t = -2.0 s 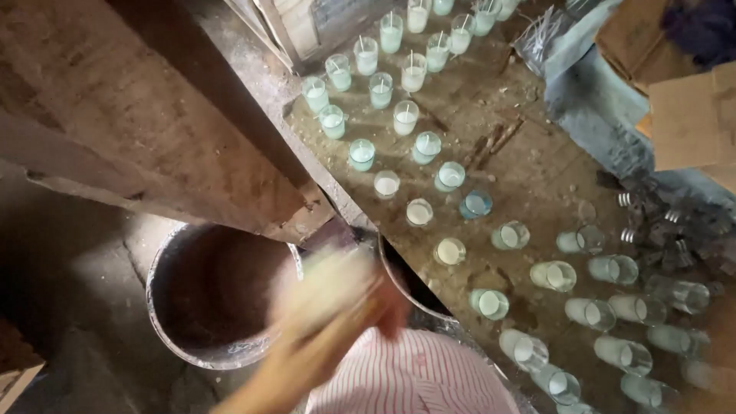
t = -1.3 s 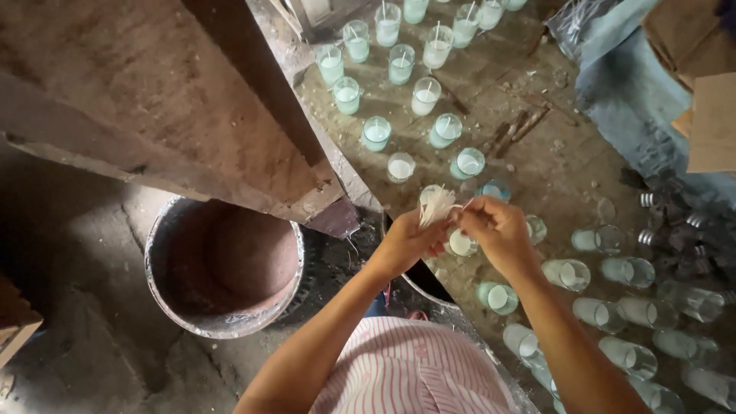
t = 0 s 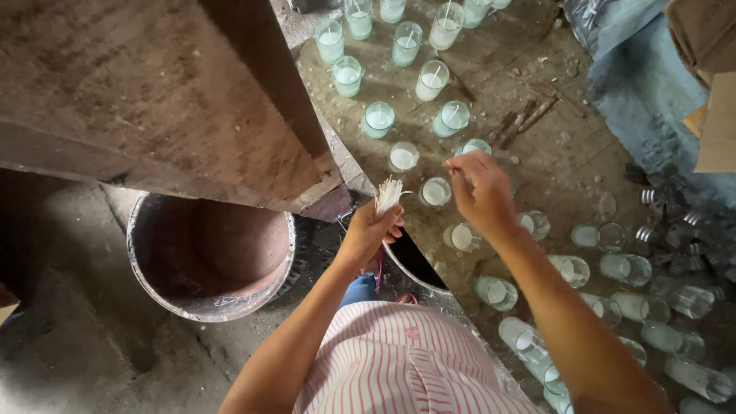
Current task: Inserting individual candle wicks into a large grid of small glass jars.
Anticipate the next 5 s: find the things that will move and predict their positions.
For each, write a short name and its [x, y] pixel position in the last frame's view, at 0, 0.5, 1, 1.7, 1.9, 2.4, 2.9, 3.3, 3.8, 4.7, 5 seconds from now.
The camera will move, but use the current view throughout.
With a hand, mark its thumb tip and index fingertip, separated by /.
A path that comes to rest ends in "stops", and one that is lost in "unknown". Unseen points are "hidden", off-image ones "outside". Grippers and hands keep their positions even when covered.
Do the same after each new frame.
bundle of white wicks: [388, 195] [386, 202] [388, 203] [444, 208] [442, 206] [429, 204] [448, 215] [453, 230] [412, 233] [450, 242] [461, 243]
single white wick: [444, 173] hidden hidden [435, 190] stops
single white wick: hidden hidden hidden [461, 214] [508, 195] [500, 187] stops
single white wick: hidden hidden hidden hidden hidden hidden [471, 221] [483, 238] [470, 239] hidden hidden
single white wick: hidden hidden hidden hidden hidden hidden hidden hidden hidden [477, 243] [509, 250]
left hand: [397, 210]/[398, 215] [396, 215]/[397, 220] [397, 217]/[396, 226] [453, 222]/[441, 239] [452, 221]/[441, 236] [435, 222]/[427, 236] [460, 234]/[455, 245] [466, 251]/[463, 257] [424, 248]/[422, 255] [459, 262]/[454, 268] [471, 262]/[461, 268]
right hand: [451, 171]/[444, 168] [448, 189]/[447, 192] [438, 191]/[441, 197] [461, 221]/[465, 216] [522, 196]/[521, 192] [504, 184]/[507, 186] [470, 229]/[469, 221] [474, 250]/[472, 246] [474, 235]/[477, 236] [478, 254]/[480, 254] [521, 250]/[523, 251]

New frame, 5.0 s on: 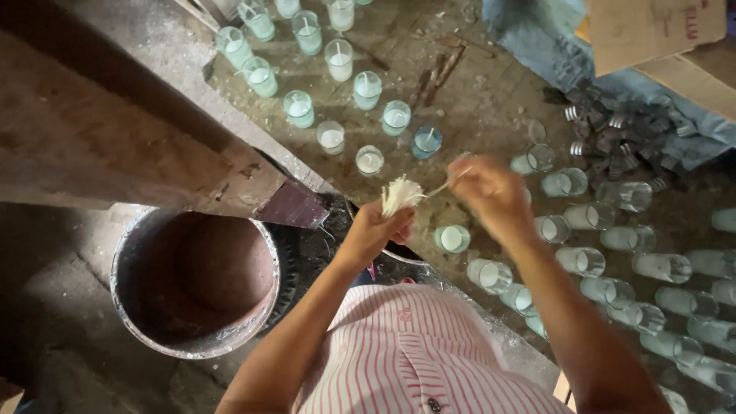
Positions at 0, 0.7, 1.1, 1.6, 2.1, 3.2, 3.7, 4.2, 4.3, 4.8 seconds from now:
bundle of white wicks: [400, 197] [405, 198] [442, 199] [427, 238] [424, 243] [478, 222] [466, 222] [488, 216] [491, 213] [475, 215]
single white wick: [439, 189] [468, 166] stops
single white wick: hidden hidden [462, 199] [473, 228] [449, 232] hidden hidden hidden hidden hidden
single white wick: hidden hidden hidden hidden hidden [508, 219] [510, 197] stops
single white wick: hidden hidden hidden hidden hidden hidden hidden [516, 215] [520, 214] [544, 157]
left hand: [413, 211]/[408, 221] [419, 216]/[416, 222] [457, 216]/[454, 223] [446, 249]/[442, 255] [443, 254]/[441, 261] [493, 242]/[489, 242] [482, 241]/[478, 241] [509, 235]/[503, 238] [515, 233]/[509, 237] [495, 231]/[493, 233]
right hand: [450, 185]/[451, 186] [468, 161]/[472, 164] [462, 207]/[467, 202] [478, 224]/[481, 225] [452, 230]/[456, 229] [524, 230]/[522, 225] [518, 193]/[520, 196] [511, 227]/[518, 218] [518, 225]/[521, 219] [553, 151]/[558, 155]

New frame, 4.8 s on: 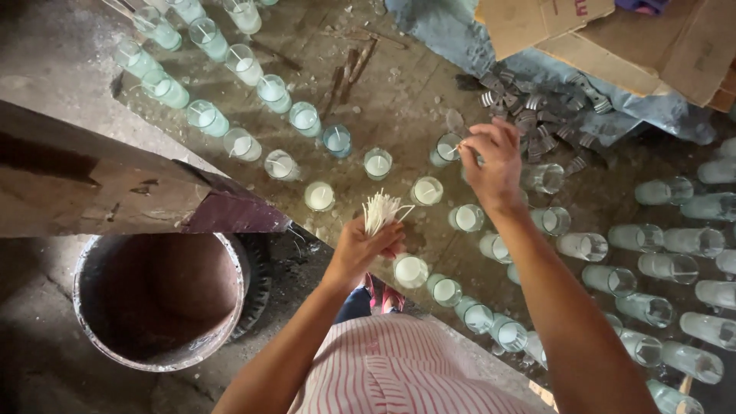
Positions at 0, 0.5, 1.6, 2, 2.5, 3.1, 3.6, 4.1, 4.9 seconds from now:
bundle of white wicks: [379, 214] [375, 213] [364, 210] [360, 208] [380, 201] [444, 229] [410, 247] [423, 246] [378, 285]
single white wick: hidden hidden hidden hidden hidden [494, 195] [487, 163] stops
left hand: [399, 228]/[399, 230] [396, 229]/[395, 230] [387, 221]/[384, 227] [384, 222]/[381, 225] [401, 216]/[397, 220] [465, 244]/[464, 251] [435, 260]/[432, 269] [441, 261]/[443, 274] [396, 294]/[398, 303]
right hand: [462, 142]/[466, 145] [451, 144]/[456, 146] [452, 143]/[462, 150] [452, 146]/[459, 153] [467, 151]/[467, 147] [510, 191]/[506, 188] [488, 162]/[490, 162] [483, 207]/[480, 199] [439, 265]/[439, 266]

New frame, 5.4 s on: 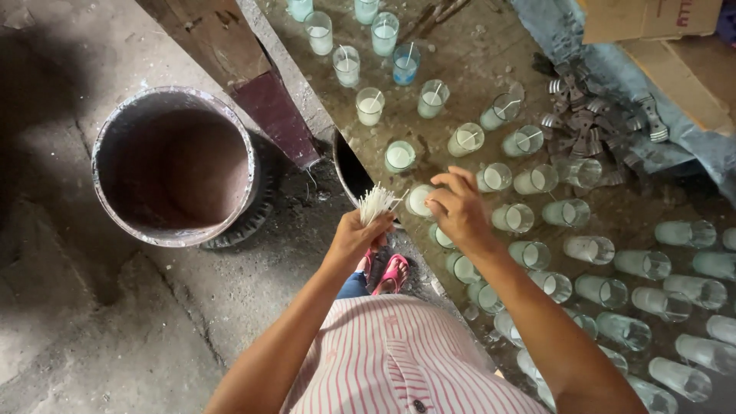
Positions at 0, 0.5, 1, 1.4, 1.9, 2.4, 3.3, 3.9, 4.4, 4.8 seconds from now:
bundle of white wicks: [375, 206] [409, 203] [409, 202] [426, 201] [462, 210] [451, 206] [470, 212] [458, 221] [458, 230] [438, 239]
single white wick: hidden [433, 203] [501, 176] stops
single white wick: hidden hidden hidden hidden [485, 216] [556, 181] [545, 177] stops
single white wick: hidden hidden hidden hidden hidden hidden [499, 218] [524, 219] [520, 217] [518, 216]
left hand: [391, 219]/[389, 229] [426, 218]/[417, 230] [429, 216]/[417, 232] [443, 218]/[433, 229] [473, 234]/[466, 241] [464, 226]/[456, 235] [484, 234]/[475, 244] [472, 239]/[465, 246] [473, 248]/[465, 258] [449, 259]/[442, 268]
right hand: [429, 199]/[433, 200] [426, 213]/[432, 207] [507, 175]/[510, 176] [499, 178]/[505, 174] [470, 225]/[477, 222] [568, 181]/[572, 184] [498, 233]/[500, 225] [532, 217]/[533, 219] [512, 227]/[514, 217] [450, 251]/[455, 246]

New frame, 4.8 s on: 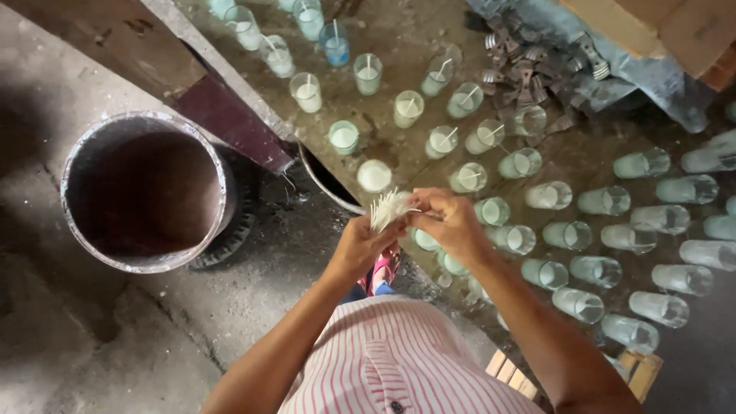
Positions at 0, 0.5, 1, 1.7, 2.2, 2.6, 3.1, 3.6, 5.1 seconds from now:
bundle of white wicks: [389, 210] [360, 212] [362, 214] [336, 222] [337, 225] [371, 227] [398, 242] [384, 251] [413, 256]
single white wick: hidden hidden hidden hidden hidden [390, 235] [435, 243] [430, 238] [430, 238]
left hand: [403, 228]/[398, 238] [376, 227]/[372, 239] [378, 230]/[372, 239] [352, 235]/[349, 245] [354, 239]/[350, 248] [385, 244]/[381, 250] [412, 257]/[409, 264] [398, 262]/[395, 276] [429, 271]/[425, 280]
right hand: [404, 220]/[409, 215] [423, 200]/[426, 202] [409, 198]/[412, 202] [418, 204]/[424, 207] [406, 207]/[412, 209] [396, 249]/[398, 243] [438, 249]/[437, 245] [432, 234]/[436, 234] [499, 207]/[503, 204]

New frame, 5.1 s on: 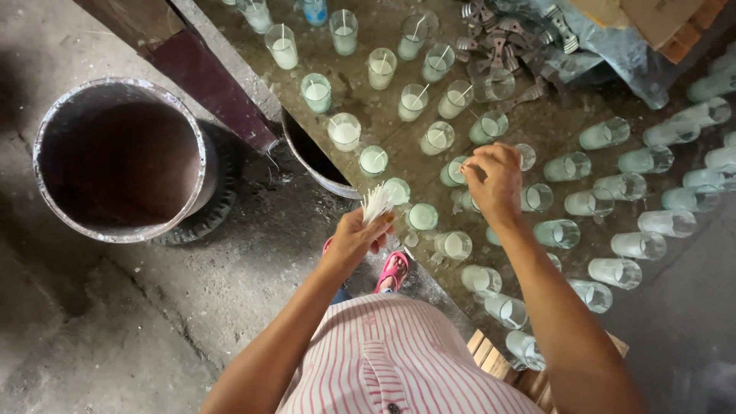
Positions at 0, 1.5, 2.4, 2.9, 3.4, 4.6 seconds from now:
bundle of white wicks: [376, 205] [402, 231] [424, 234] [454, 258] [458, 254] [412, 280]
single white wick: hidden [427, 233] [463, 250] hidden hidden [464, 268]
single white wick: hidden hidden hidden [472, 261] [509, 285] [487, 278]
left hand: [391, 219]/[387, 229] [415, 247]/[411, 263] [435, 252]/[432, 262] [464, 273]/[458, 284] [462, 275]/[460, 278] [423, 297]/[416, 312]
right hand: [465, 168]/[469, 164] [423, 234]/[425, 228] [462, 244]/[463, 244] [461, 269]/[460, 259] [513, 281]/[516, 282] [495, 285]/[494, 284]

